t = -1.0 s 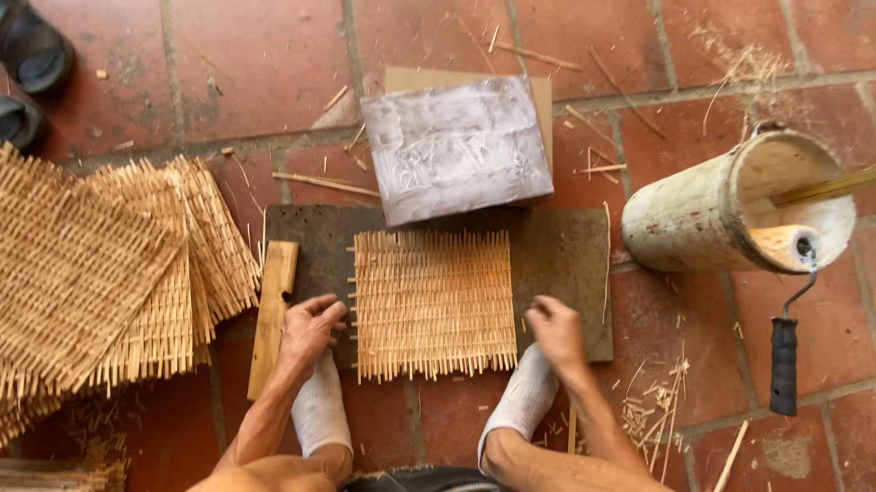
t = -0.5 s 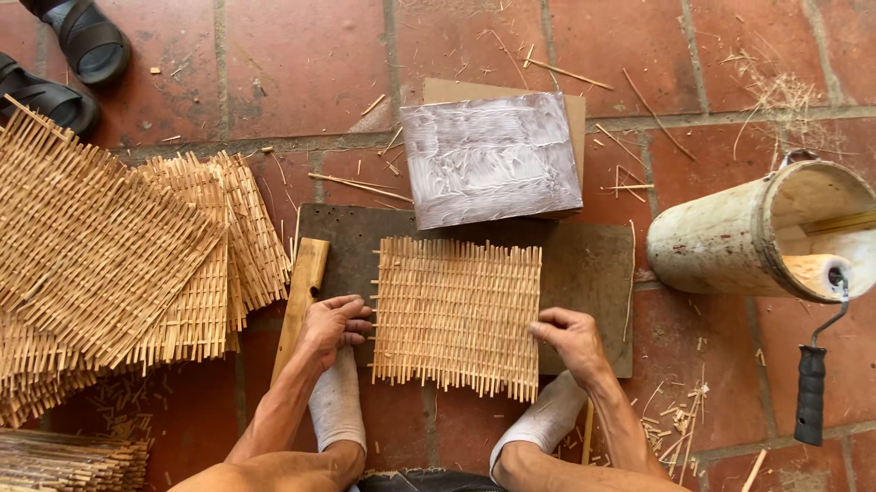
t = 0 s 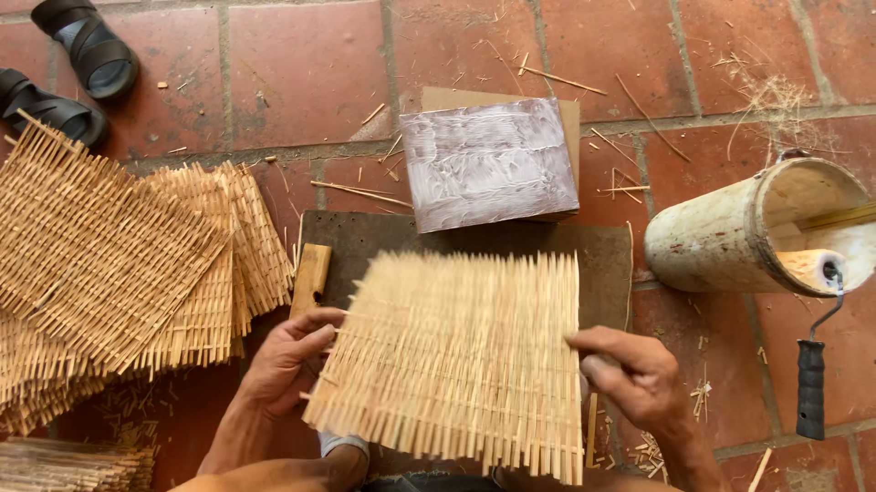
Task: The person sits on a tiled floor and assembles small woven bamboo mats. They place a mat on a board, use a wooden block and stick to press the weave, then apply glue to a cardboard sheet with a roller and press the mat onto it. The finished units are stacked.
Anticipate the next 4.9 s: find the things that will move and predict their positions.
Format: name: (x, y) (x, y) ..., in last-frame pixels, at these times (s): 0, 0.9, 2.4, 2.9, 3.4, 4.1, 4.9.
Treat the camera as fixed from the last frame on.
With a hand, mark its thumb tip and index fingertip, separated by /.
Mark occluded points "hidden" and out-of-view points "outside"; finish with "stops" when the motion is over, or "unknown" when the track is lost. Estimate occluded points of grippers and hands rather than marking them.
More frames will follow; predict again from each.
woven bamboo mat: (456, 358) (476, 178) (492, 211) (484, 252) (480, 256) (485, 248) (489, 246)
left hand: (323, 325)/(338, 320) (395, 194)/(395, 189) (402, 219)/(405, 216) (399, 264)/(398, 256) (396, 268)/(393, 258) (398, 257)/(396, 250) (401, 258)/(401, 249)
right hand: (589, 360)/(574, 343) (559, 162)/(559, 158) (579, 225)/(580, 221) (567, 280)/(572, 272) (559, 279)/(564, 272) (559, 276)/(564, 268) (564, 273)/(572, 266)

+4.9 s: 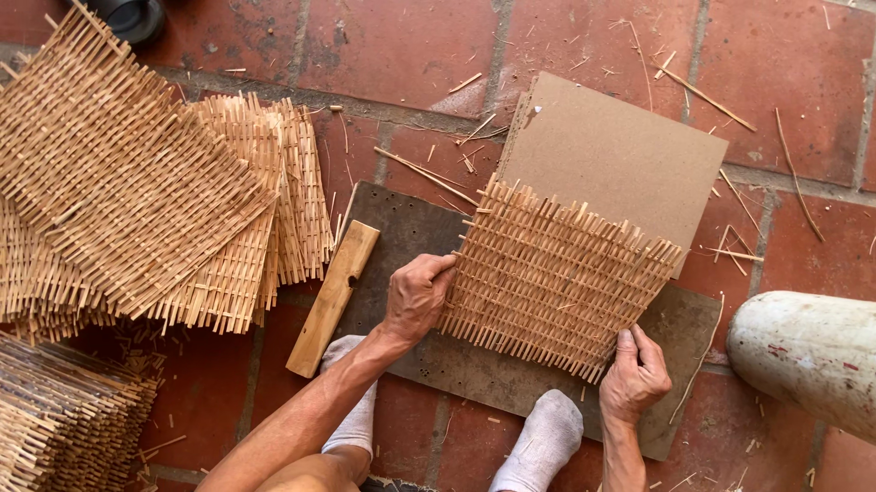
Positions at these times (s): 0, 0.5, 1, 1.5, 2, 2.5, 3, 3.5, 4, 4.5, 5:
woven bamboo mat: (553, 279) (561, 292) (564, 291) (560, 285) (557, 289) (533, 194) outside outside (2, 416) (9, 414) outside
left hand: (451, 267)/(454, 256) (478, 305)/(478, 289) (478, 301)/(481, 282) (470, 288)/(472, 275) (453, 280)/(456, 264) (335, 236)/(330, 203) outside outside outside outside outside
right hand: (626, 331)/(637, 325) (628, 336)/(637, 326) (631, 336)/(639, 326) (646, 341)/(656, 331) (659, 343)/(670, 333) (720, 248)/(733, 235) outside (6, 332)/(6, 329) (34, 322)/(36, 316) (39, 322)/(44, 313) (35, 319)/(46, 310)

